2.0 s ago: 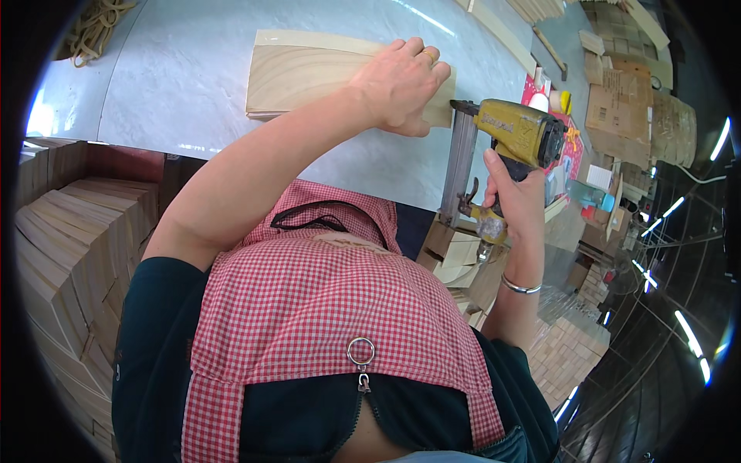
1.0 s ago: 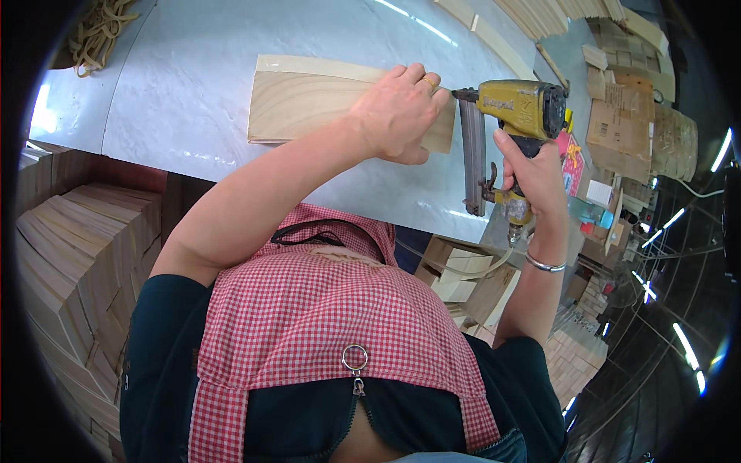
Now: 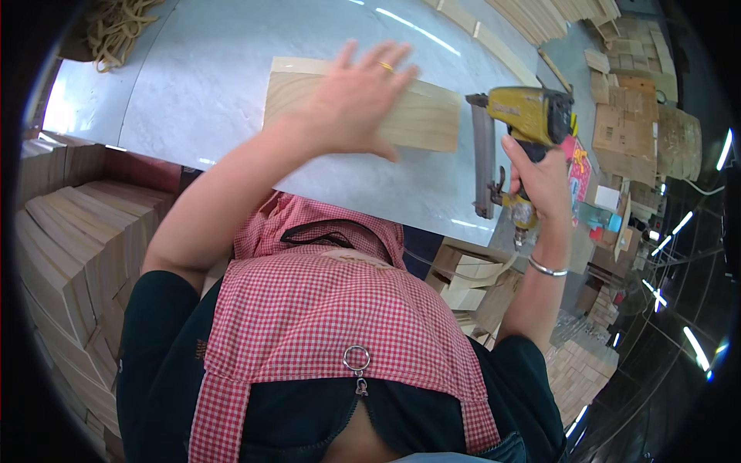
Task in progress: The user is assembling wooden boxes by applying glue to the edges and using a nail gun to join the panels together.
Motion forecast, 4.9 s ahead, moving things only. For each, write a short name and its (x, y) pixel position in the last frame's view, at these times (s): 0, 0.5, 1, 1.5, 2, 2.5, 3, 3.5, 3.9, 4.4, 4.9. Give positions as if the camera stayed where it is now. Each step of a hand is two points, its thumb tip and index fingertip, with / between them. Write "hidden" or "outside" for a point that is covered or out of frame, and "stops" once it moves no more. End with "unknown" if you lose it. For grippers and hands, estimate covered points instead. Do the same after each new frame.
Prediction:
yellow nail gun: (520, 139) (504, 176) (498, 178) (497, 181) (499, 182) (453, 176) (435, 184) (427, 145) (431, 142) (444, 124) (446, 92)
wooden box with base panel: (364, 106) (391, 103) (395, 102) (395, 103) (394, 103) (405, 102) (397, 103) (384, 90) (383, 89) (372, 99) (381, 105)
left hand: (383, 133)/(401, 69) (341, 119)/(353, 58) (351, 117)/(362, 59) unknown
right hand: (506, 142)/(509, 151) (491, 185)/(496, 186) (481, 190)/(485, 193) (481, 190)/(485, 194) (478, 192)/(487, 192) (430, 200)/(443, 181) (407, 201)/(419, 200) (400, 164)/(418, 164) (404, 169)/(422, 149) (421, 146)/(438, 137) (425, 112)/(444, 104)

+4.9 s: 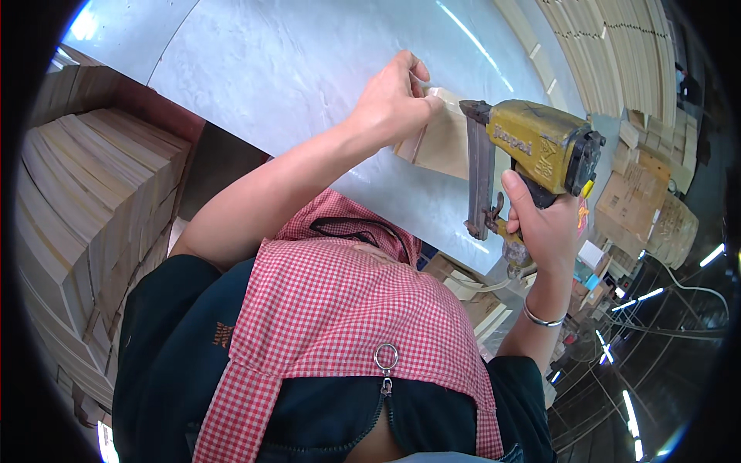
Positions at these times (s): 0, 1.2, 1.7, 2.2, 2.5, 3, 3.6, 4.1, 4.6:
yellow nail gun: (529, 162) (537, 144) (568, 190) (561, 183) (560, 184) (558, 184) (565, 231) (527, 248) (520, 244)
wooden box with base panel: (457, 137) (461, 140) (470, 144) (467, 142) (468, 143) (467, 142) (474, 144) (519, 144) (547, 178)
left hand: (428, 100)/(420, 84) (423, 102)/(415, 81) (458, 167)/(490, 129) (458, 167)/(488, 127) (460, 166)/(491, 128) (465, 163)/(490, 129) (459, 167)/(492, 127) (466, 163)/(508, 128) (480, 200)/(515, 150)
right hand: (508, 175)/(520, 168) (522, 166)/(530, 159) (552, 194)/(554, 191) (545, 188)/(545, 186) (544, 191)/(544, 195) (543, 190)/(542, 198) (555, 226)/(551, 232) (511, 256)/(527, 255) (513, 246)/(529, 247)

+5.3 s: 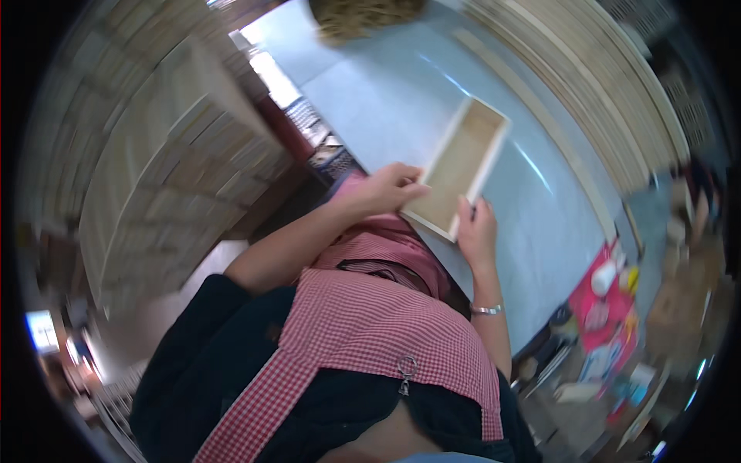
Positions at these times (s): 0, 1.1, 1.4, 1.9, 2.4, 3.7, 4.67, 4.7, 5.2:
wooden box with base panel: (457, 168) (73, 291) (93, 266) (91, 262) (93, 260) hidden hidden hidden hidden
folding wooden frame strip: (549, 125) hidden hidden hidden hidden (555, 136) (542, 155) (550, 152) (533, 131)
left hand: (423, 195)/(422, 192) (82, 319)/(85, 317) (92, 296)/(95, 293) (92, 289)/(96, 285) (96, 289)/(98, 286) (275, 218)/(278, 211) (408, 81)/(414, 83) (408, 86)/(413, 87) (414, 102)/(421, 94)
right hand: (465, 204)/(468, 208) (389, 177)/(386, 157) (375, 185)/(370, 166) (377, 204)/(373, 186) (381, 213)/(378, 197) (590, 204)/(598, 190) (584, 266)/(591, 263) (582, 257)/(589, 254) (527, 226)/(528, 207)

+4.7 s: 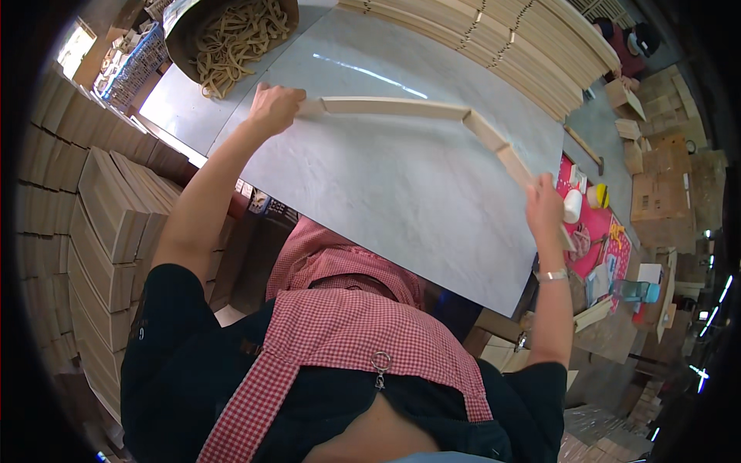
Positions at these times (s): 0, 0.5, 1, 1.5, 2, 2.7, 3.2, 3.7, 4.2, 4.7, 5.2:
folding wooden frame strip: (457, 113) (434, 100) (381, 149) (383, 153) (380, 156) (376, 153) (373, 164) (377, 177) (387, 176) (388, 179) (393, 176)
tan rubber band: hidden hidden hidden hidden hidden hidden hidden hidden (343, 142) (400, 208) (389, 201)
left hand: (295, 110)/(300, 108) (307, 123)/(310, 110) (340, 131)/(328, 116) (339, 138)/(327, 119) (321, 179)/(327, 120) (330, 182)/(330, 133) (339, 192)/(344, 138) (330, 196)/(338, 135) (329, 199)/(335, 139) (321, 195)/(327, 138) (321, 186)/(327, 144)
right hand: (533, 192)/(539, 186) (465, 190)/(459, 172) (400, 186)/(403, 180) (400, 180)/(407, 179) (388, 183)/(387, 172) (338, 185)/(316, 174) (253, 73)/(252, 68) (358, 70)/(357, 70) (339, 174)/(350, 174) (470, 235)/(466, 226) (467, 216)/(474, 181)

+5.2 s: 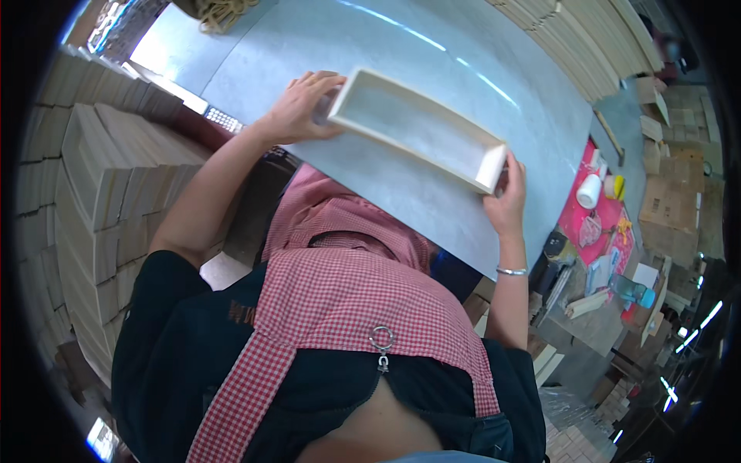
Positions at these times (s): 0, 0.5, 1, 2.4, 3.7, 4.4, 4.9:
white glue bottle with red nozzle: (589, 191) (589, 191) (589, 191) (417, 150) (461, 123) (537, 194) (536, 220)
left hand: (336, 131)/(348, 85) (340, 113)/(347, 108) (319, 102)/(323, 98) (356, 128)/(355, 105) (354, 130)/(354, 106) (350, 127)/(349, 105) unknown
right hand: (491, 185)/(505, 150) (492, 194)/(511, 161) (565, 189)/(580, 186) (417, 163)/(450, 138) (455, 128)/(490, 120) (536, 195)/(557, 198) (536, 223)/(557, 225)

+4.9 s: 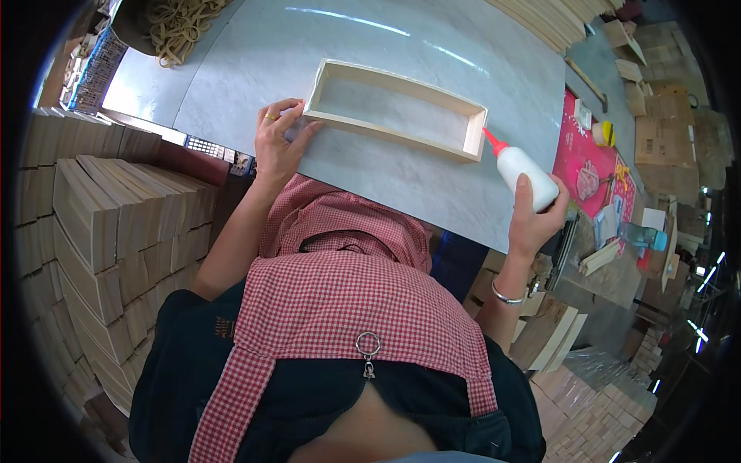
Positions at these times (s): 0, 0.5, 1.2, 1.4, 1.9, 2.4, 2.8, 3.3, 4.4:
folding wooden frame strip: (396, 108) (398, 107) (399, 103) (399, 106) (395, 109) (389, 112) (377, 107) (360, 94) (396, 102)
white glue bottle with red nozzle: (523, 175) (485, 186) (414, 151) (451, 168) (510, 203) (565, 180) (579, 137) (571, 137) (571, 137)
right hand: (524, 178)/(546, 176) (489, 191)/(508, 181) (411, 158)/(442, 137) (452, 172)/(479, 157) (514, 206)/(535, 199) (562, 186)/(576, 193) (566, 133)/(573, 146) (560, 308)/(554, 311) (558, 338)/(564, 344)

